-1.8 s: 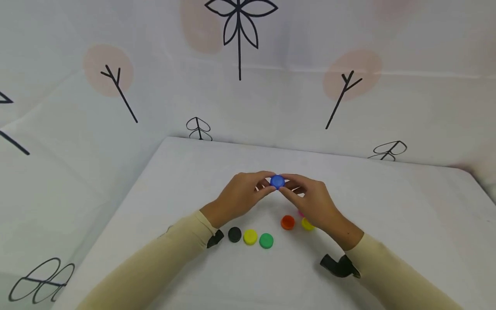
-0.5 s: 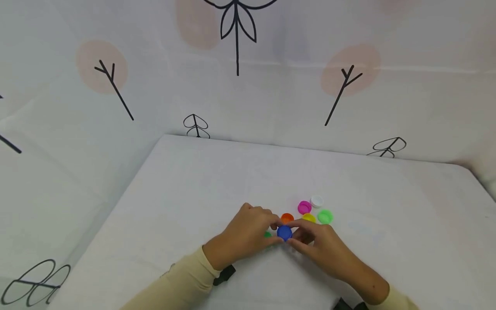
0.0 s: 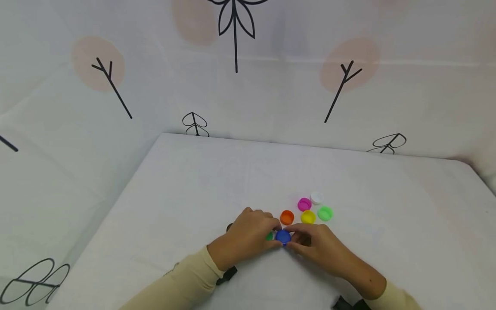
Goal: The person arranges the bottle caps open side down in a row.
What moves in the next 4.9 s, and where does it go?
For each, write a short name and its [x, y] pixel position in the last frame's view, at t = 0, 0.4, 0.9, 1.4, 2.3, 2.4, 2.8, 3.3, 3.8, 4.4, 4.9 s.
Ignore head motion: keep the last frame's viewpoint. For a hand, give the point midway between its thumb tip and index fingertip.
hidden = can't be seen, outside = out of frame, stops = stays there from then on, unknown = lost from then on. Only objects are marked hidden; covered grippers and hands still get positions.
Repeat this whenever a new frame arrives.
orange bottle cap: [287, 217] [287, 217] [287, 217] [287, 217] [287, 217] [287, 217] [288, 218] [290, 221] [291, 217] [294, 211] [292, 207]
left hand: [288, 241] [287, 241] [287, 242] [288, 242] [290, 223] [290, 223] [291, 224] [293, 227] [294, 221] [296, 216] [296, 212]
right hand: [293, 240] [292, 242] [291, 242] [292, 242] [296, 220] [296, 221] [297, 223] [298, 226] [297, 222] [301, 216] [301, 212]

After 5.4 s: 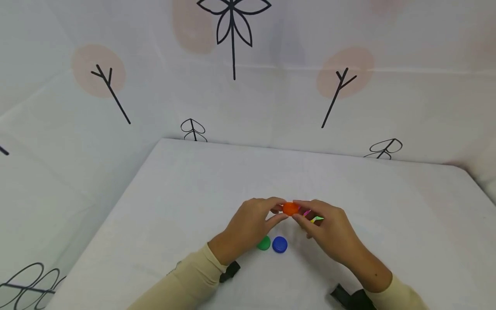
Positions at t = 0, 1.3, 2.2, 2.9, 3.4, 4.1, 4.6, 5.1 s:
orange bottle cap: [291, 208] [293, 208] [296, 207] [300, 230] [298, 241] [298, 244] stops
left hand: [294, 213] [297, 211] [300, 210] [305, 231] [302, 243] [300, 247] stops
right hand: [300, 213] [300, 211] [303, 212] [308, 235] [304, 246] stops

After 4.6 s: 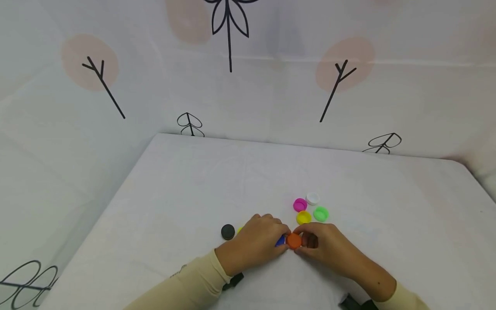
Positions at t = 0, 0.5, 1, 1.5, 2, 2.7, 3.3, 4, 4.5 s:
yellow bottle cap: [304, 218] [304, 218] [304, 218] [306, 220] [305, 222] [306, 219] [307, 214] [309, 208] [312, 207]
left hand: [295, 243] [296, 243] [303, 227] [308, 225] [307, 228] [307, 224] [311, 216] [315, 208] [317, 207]
right hand: [302, 245] [302, 245] [314, 226] [314, 224] [313, 225] [314, 223] [315, 217] [319, 210] [323, 206]

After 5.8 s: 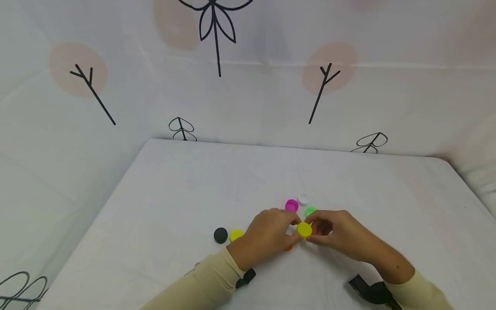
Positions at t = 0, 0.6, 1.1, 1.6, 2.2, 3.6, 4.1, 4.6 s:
yellow bottle cap: [305, 230] [303, 242] stops
left hand: [308, 232] [306, 243] [306, 245] [307, 244] [310, 237] [319, 228] [320, 223] [318, 215]
right hand: [313, 235] [311, 247] [309, 247] [310, 247] [315, 232] [322, 218] [322, 216] [322, 213]

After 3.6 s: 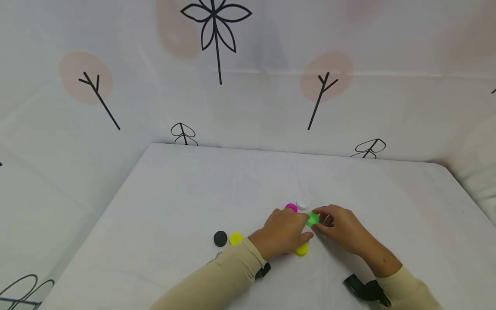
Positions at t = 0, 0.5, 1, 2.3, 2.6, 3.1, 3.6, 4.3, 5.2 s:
light green bottle cap: [313, 219] [313, 217] [313, 214] [312, 209] [311, 211] [313, 210] [313, 213] [318, 242] [318, 248]
left hand: [317, 232] [318, 228] [316, 219] [317, 212] [317, 215] [319, 213] [319, 216] [323, 243] [321, 250]
right hand: [320, 222] [320, 220] [320, 217] [318, 215] [318, 214] [320, 213] [320, 216] [326, 246] [324, 252]

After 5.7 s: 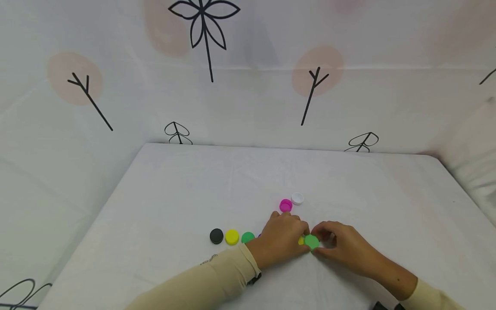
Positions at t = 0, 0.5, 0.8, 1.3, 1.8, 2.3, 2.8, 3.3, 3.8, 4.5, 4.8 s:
magenta bottle cap: [286, 206] [286, 206] [286, 206] [285, 205] [285, 206] [286, 199] [288, 195] [287, 196] [289, 197] [301, 206] [314, 217]
left hand: [316, 244] [308, 222] [293, 209] [289, 208] [289, 208] [292, 199] [294, 196] [295, 200] [293, 201] [306, 209] [319, 220]
right hand: [318, 245] [318, 231] [307, 218] [295, 210] [294, 209] [294, 203] [296, 199] [297, 196] [296, 200] [309, 208] [321, 221]

